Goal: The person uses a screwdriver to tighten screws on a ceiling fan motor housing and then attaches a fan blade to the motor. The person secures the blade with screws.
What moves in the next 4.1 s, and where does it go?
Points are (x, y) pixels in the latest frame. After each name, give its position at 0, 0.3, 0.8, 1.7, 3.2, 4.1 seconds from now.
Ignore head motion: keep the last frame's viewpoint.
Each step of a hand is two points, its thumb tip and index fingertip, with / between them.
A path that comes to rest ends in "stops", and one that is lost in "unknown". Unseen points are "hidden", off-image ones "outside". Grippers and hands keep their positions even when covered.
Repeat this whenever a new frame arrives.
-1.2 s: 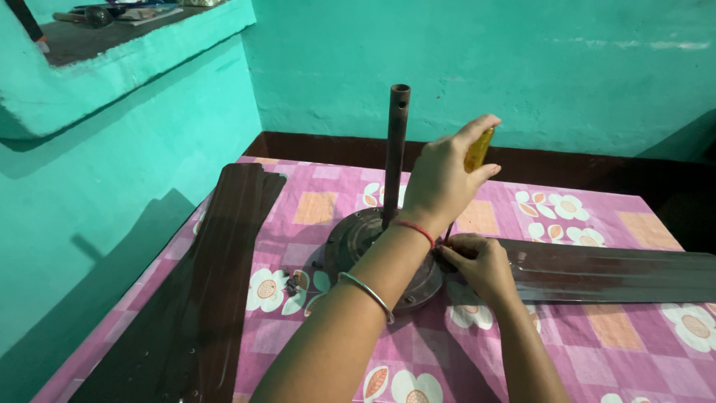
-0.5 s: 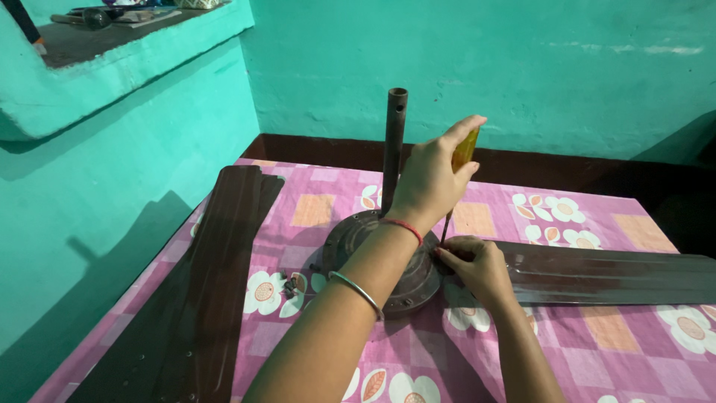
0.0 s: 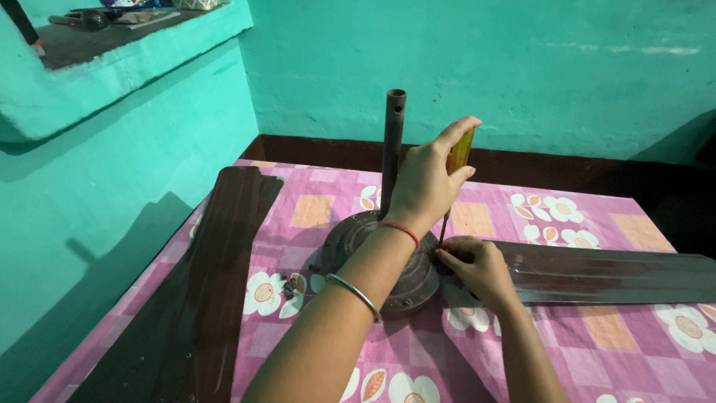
yellow-handled screwdriver: (456, 162) (460, 164) (461, 165) (469, 160) (469, 158) (473, 162)
dark brown fan blade: (596, 276) (596, 276) (602, 279) (616, 271) (629, 275) (629, 273)
right hand: (441, 253)/(441, 245) (507, 252)/(528, 237) (557, 282)/(555, 283) (558, 274)/(568, 269) stops

